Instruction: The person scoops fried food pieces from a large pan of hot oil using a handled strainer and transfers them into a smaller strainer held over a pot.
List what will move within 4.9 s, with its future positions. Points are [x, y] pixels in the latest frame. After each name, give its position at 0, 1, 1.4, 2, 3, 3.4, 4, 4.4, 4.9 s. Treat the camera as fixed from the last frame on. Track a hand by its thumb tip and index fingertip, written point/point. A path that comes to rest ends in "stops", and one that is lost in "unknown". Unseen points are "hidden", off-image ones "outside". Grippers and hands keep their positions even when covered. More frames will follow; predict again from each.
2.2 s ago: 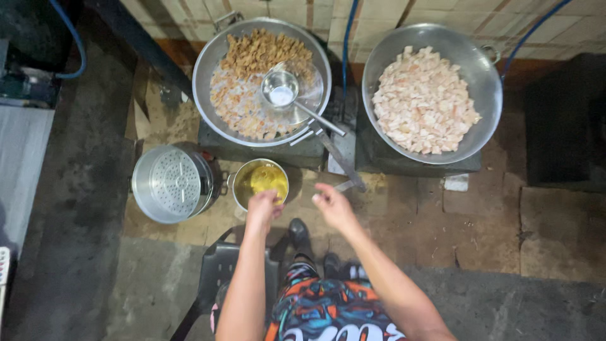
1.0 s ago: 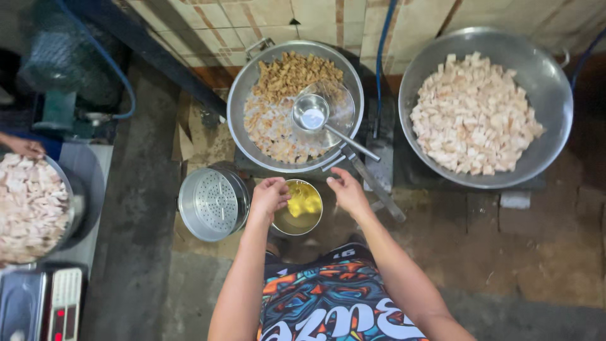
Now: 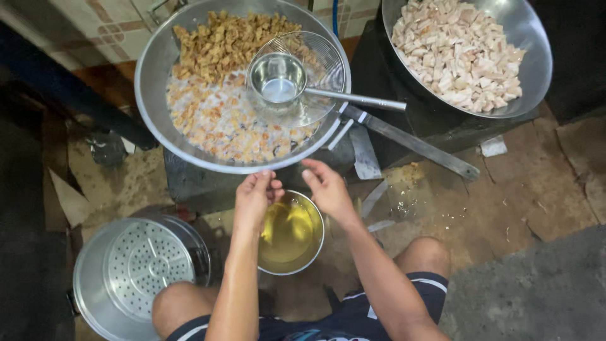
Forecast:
steel ladle: [288, 84] [288, 84] [291, 100] [289, 108] [313, 128] [316, 216] [297, 219] [299, 221] [292, 229]
wire skimmer with wooden handle: [317, 95] [333, 95] [310, 122] [281, 141] [242, 135] [242, 140] [247, 148] stops
left hand: [266, 170]/[273, 175] [363, 177]/[368, 181] [341, 186]/[345, 191] [298, 242]/[290, 235] [254, 238]/[249, 239] [251, 250]/[245, 249] [245, 276]/[242, 267] [240, 273]/[236, 266] [245, 264]/[242, 258]
right hand: [309, 169]/[307, 158] [454, 177]/[456, 156] [370, 253]/[369, 235] [301, 171]/[299, 192] [360, 239]/[349, 244] [377, 312]/[367, 315] [316, 265]/[323, 270] [322, 276]/[327, 265] [315, 281]/[321, 268]

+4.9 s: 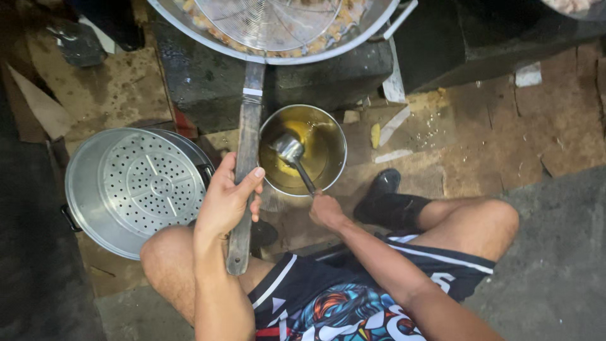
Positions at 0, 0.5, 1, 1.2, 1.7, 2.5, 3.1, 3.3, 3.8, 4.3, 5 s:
steel ladle: [293, 153] [293, 164] [313, 150] [302, 146] [291, 154] [311, 141] [309, 161] [316, 162] [344, 167] [324, 151] [331, 142]
wire skimmer with wooden handle: [259, 27] [259, 23] [262, 17] [260, 12] [258, 16] [233, 3] [233, 39] [221, 64] [223, 182] [284, 160] [284, 150]
left hand: [263, 170]/[257, 165] [262, 171]/[255, 164] [264, 169]/[258, 163] [264, 168]/[257, 166] [262, 171]/[255, 169] [247, 177]/[241, 173] [245, 220]/[237, 212] [232, 258]/[225, 244] outside/[200, 331] [208, 255]/[203, 235] [215, 223]/[205, 206]
right hand: [317, 205]/[322, 193] [321, 202]/[324, 206] [308, 188]/[307, 196] [286, 180]/[286, 189] [307, 189]/[313, 195] [340, 202]/[342, 199] [341, 220]/[334, 213] [350, 227]/[341, 218] [388, 251]/[374, 235] [357, 226]/[352, 215] [359, 217]/[363, 197]

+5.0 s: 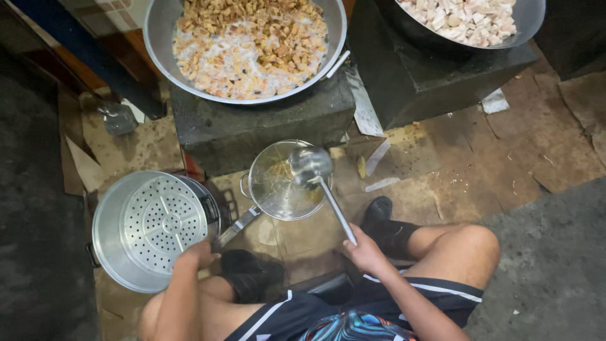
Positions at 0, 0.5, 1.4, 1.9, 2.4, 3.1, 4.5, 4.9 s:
steel ladle: [314, 170] [323, 183] [321, 22] [285, 40] [264, 62] [283, 55] [320, 176] [319, 159]
left hand: [219, 257]/[211, 241] [228, 266]/[220, 242] unknown
right hand: [346, 237]/[349, 219] [371, 259]/[359, 256] [348, 77]/[355, 65] [324, 96]/[324, 96] [298, 95]/[299, 97] [325, 107]/[319, 106] [347, 237]/[350, 217] [366, 235]/[367, 210]

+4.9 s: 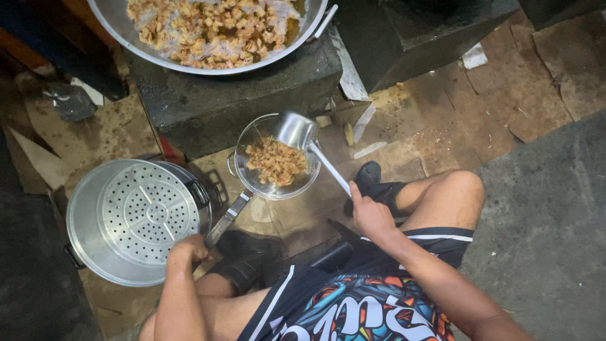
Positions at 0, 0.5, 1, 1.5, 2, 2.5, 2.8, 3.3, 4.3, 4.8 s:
steel ladle: [300, 135] [311, 148] [273, 12] outside outside [209, 17] [206, 17] [224, 11] [293, 113] [311, 136]
left hand: [209, 261]/[200, 252] [210, 257]/[202, 249] [216, 255]/[210, 247] [217, 258]/[212, 251] [218, 257]/[214, 250] [216, 249]/[212, 243] [213, 247]/[210, 241] [213, 243]/[210, 237] unknown
right hand: [357, 209]/[355, 183] [371, 211]/[357, 211] [349, 103]/[339, 104] [312, 10]/outside [303, 58]/[302, 52] [239, 56]/[242, 57] [251, 55]/[252, 57] [272, 67]/[265, 67] [368, 188]/[350, 178] [346, 196]/[345, 188]

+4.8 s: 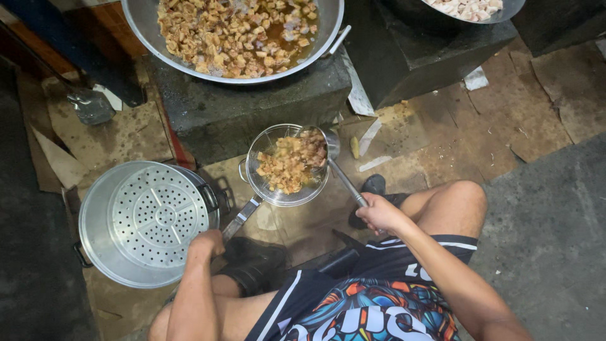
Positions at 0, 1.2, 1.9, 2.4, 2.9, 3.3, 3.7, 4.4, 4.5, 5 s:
steel ladle: [324, 152] [300, 157] [317, 145] [317, 89] outside outside [268, 8] [234, 37] [237, 42] [268, 39]
left hand: [218, 250]/[216, 247] [223, 257]/[216, 252] [221, 255]/[215, 250] [221, 253]/[219, 247] [229, 239]/[224, 236] [160, 158]/[161, 145] [136, 170]/[142, 152] [134, 174]/[142, 155] [134, 174]/[143, 156] [139, 174]/[147, 156]
right hand: [357, 212]/[355, 204] [362, 225]/[357, 198] [361, 210]/[360, 194] [399, 177]/[376, 179] [338, 37]/[349, 17] [321, 48]/[328, 44] [299, 78]/[301, 67] [270, 80]/[274, 81] [274, 78]/[278, 80] [320, 92]/[313, 93]

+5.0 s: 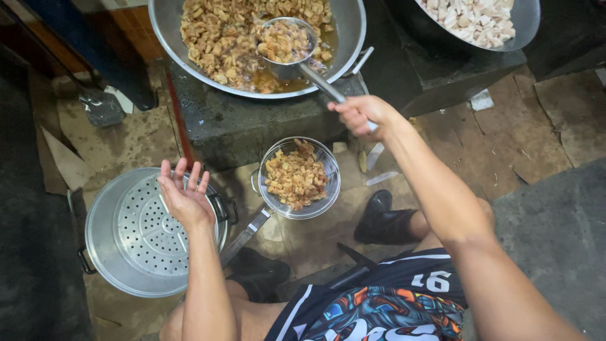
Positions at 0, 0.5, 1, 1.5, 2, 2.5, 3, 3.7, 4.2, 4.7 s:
steel ladle: [293, 52] [322, 93] [331, 167] [331, 176] [325, 162] [325, 151] [333, 161] [338, 65] outside [306, 29]
left hand: [158, 181]/[165, 163] [167, 177]/[171, 161] [173, 178]/[176, 162] [173, 180]/[177, 164] [173, 181]/[177, 167] [176, 182]/[180, 168] [180, 180]/[185, 165] [181, 174]/[187, 159] [164, 177]/[172, 160] [158, 181]/[168, 162]
right hand: [340, 106]/[334, 107] [406, 187]/[385, 177] [378, 237]/[371, 229] [371, 240]/[368, 229] [369, 237]/[368, 217] [373, 230]/[373, 206] [376, 231]/[377, 205] [406, 154]/[385, 157] [347, 35]/[358, 14] [349, 80]/[350, 81]

